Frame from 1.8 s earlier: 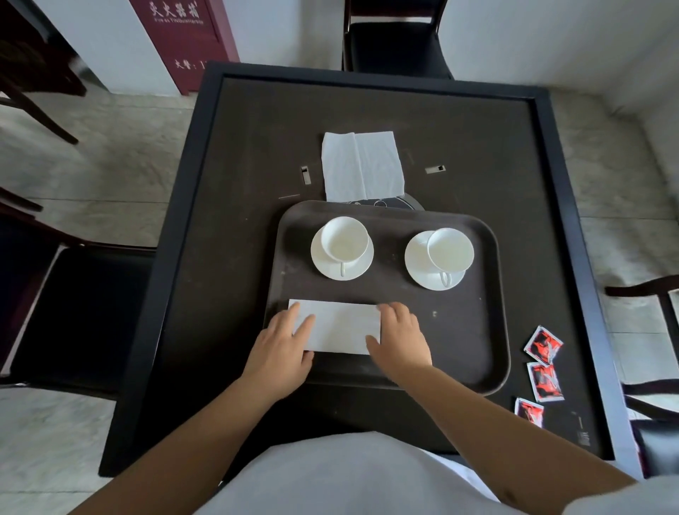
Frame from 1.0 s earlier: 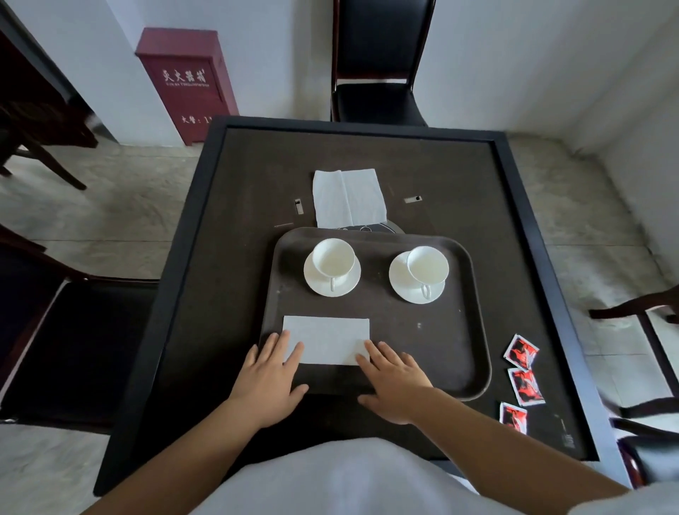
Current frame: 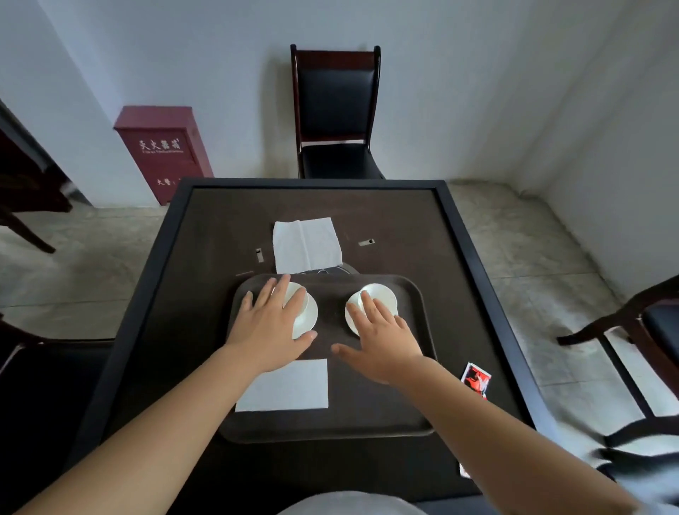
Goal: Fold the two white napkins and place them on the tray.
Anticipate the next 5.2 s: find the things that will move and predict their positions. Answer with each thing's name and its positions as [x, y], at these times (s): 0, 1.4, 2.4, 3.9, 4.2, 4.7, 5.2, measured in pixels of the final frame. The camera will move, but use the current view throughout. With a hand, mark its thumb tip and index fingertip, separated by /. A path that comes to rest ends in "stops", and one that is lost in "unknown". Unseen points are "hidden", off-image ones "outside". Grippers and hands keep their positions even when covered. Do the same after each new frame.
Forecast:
left hand: [314, 328]/[303, 285] [307, 250]/[311, 232] [322, 248]/[314, 227] [301, 243]/[298, 223] [295, 225]/[290, 209] [284, 214]/[285, 215] [285, 224]/[286, 223]
right hand: [334, 344]/[350, 299] [326, 252]/[328, 234] [324, 251]/[327, 234] [321, 230]/[329, 215] [324, 224]/[335, 213] [325, 218]/[326, 218] [332, 225]/[334, 220]

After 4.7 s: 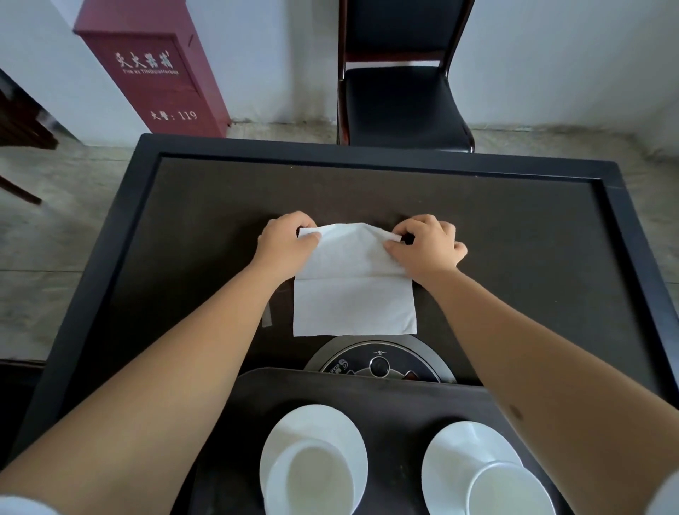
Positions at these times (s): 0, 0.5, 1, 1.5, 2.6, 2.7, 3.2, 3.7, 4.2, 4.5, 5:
white paper napkin: [353, 278] [357, 293] [357, 306] [357, 314] [362, 331] [361, 343] outside outside outside outside outside
left hand: [313, 231]/[315, 234] [314, 262]/[316, 264] [312, 286]/[304, 259] [307, 286]/[310, 286] [302, 314]/[308, 323] [294, 332]/[298, 336] outside outside outside outside outside
right hand: [388, 241]/[391, 241] [404, 270]/[412, 264] [402, 291]/[413, 269] [395, 297]/[397, 289] [412, 331]/[416, 324] [414, 353]/[416, 334] outside outside outside outside outside

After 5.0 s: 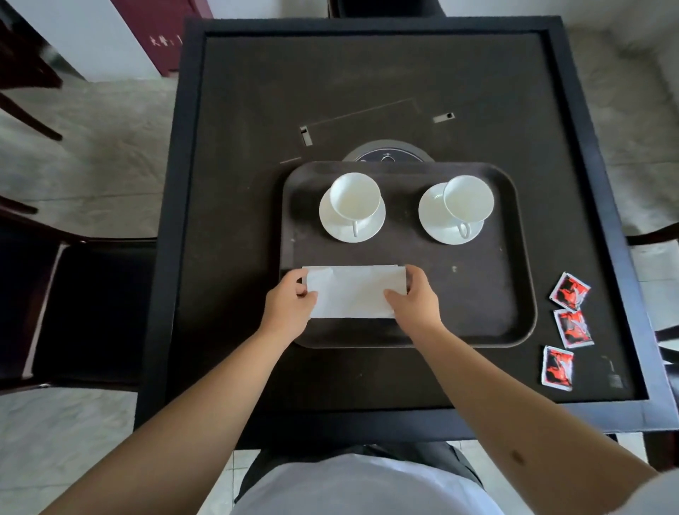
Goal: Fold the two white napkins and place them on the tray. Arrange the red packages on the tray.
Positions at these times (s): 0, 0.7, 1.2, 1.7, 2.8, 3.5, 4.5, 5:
left hand: [312, 290]/[306, 269] [308, 293]/[298, 271] [321, 313]/[312, 284] [321, 324]/[318, 299] [377, 344]/[364, 301] [549, 381]/[540, 333] [573, 364]/[570, 359] [556, 371]/[555, 367]
right hand: [389, 288]/[406, 266] [389, 287]/[403, 265] [395, 298]/[403, 273] [381, 303]/[393, 272] [397, 349]/[414, 307] [565, 399]/[572, 364] [579, 364]/[584, 359] [570, 353]/[571, 361]

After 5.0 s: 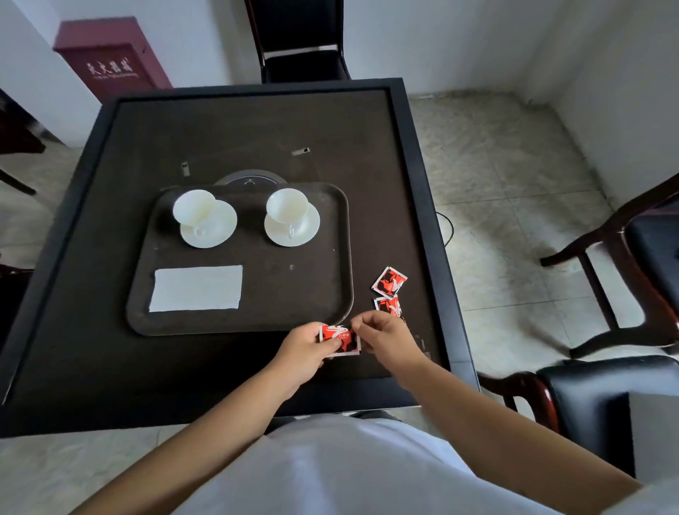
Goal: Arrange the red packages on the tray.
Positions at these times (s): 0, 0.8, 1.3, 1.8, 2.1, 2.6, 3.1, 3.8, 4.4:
red sachet: [339, 340] [322, 321] [323, 322] hidden hidden hidden hidden hidden hidden
red sachet: [388, 307] [371, 307] [337, 322] [332, 317] [332, 311] [321, 312] [321, 315] hidden hidden
red sachet: [389, 281] [389, 281] [389, 281] [389, 281] [389, 281] [379, 283] [348, 295] [320, 310] [294, 305]
left hand: [337, 339]/[339, 336] [317, 321]/[322, 314] [330, 322]/[333, 316] [329, 311]/[333, 308] [327, 306]/[332, 304] [316, 309]/[319, 306] [318, 311]/[324, 308] [313, 312]/[325, 306] [284, 302]/[290, 297]
right hand: [353, 324]/[351, 329] [376, 306]/[378, 306] [340, 316]/[341, 309] [339, 301]/[336, 309] [339, 293]/[336, 303] [381, 283]/[393, 281] [353, 297]/[356, 281] [323, 307]/[326, 284] [308, 302]/[303, 294]

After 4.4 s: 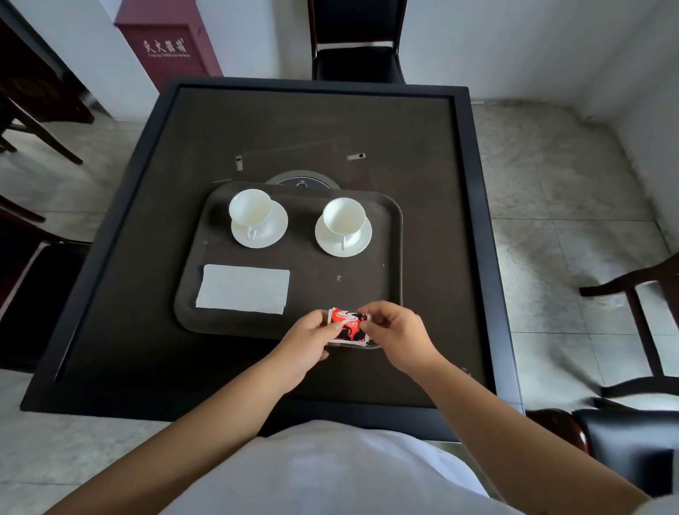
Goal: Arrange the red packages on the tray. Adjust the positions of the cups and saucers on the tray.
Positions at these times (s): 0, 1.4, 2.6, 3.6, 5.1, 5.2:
red sachet: [349, 326] [342, 308] stops
left hand: [338, 320]/[343, 314] [323, 298]/[317, 288] [341, 232]/[320, 202] [328, 219]/[330, 203] [327, 228]/[327, 209] [328, 226]/[327, 206]
right hand: [363, 323]/[359, 314] [354, 300]/[363, 291] [352, 221]/[357, 189] [364, 209]/[358, 211] [369, 225]/[365, 223] [369, 222]/[366, 222]

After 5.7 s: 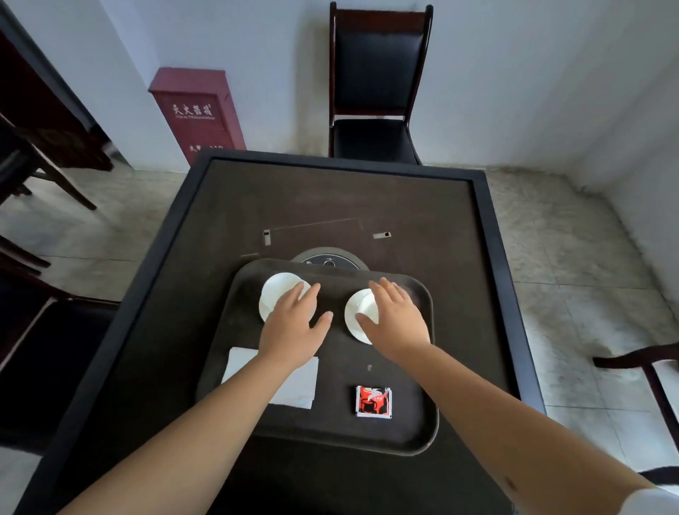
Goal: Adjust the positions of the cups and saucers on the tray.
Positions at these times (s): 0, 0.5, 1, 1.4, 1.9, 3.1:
left hand: [326, 309]/[315, 282] [267, 311]/[255, 280] [264, 307]/[246, 277] [280, 309]/[272, 301] [258, 286]/[265, 286] [263, 296]/[271, 278]
right hand: [358, 310]/[372, 280] [291, 324]/[307, 287] [281, 312]/[297, 280] [298, 286]/[288, 267] [297, 285]/[303, 292] [307, 302]/[304, 302]

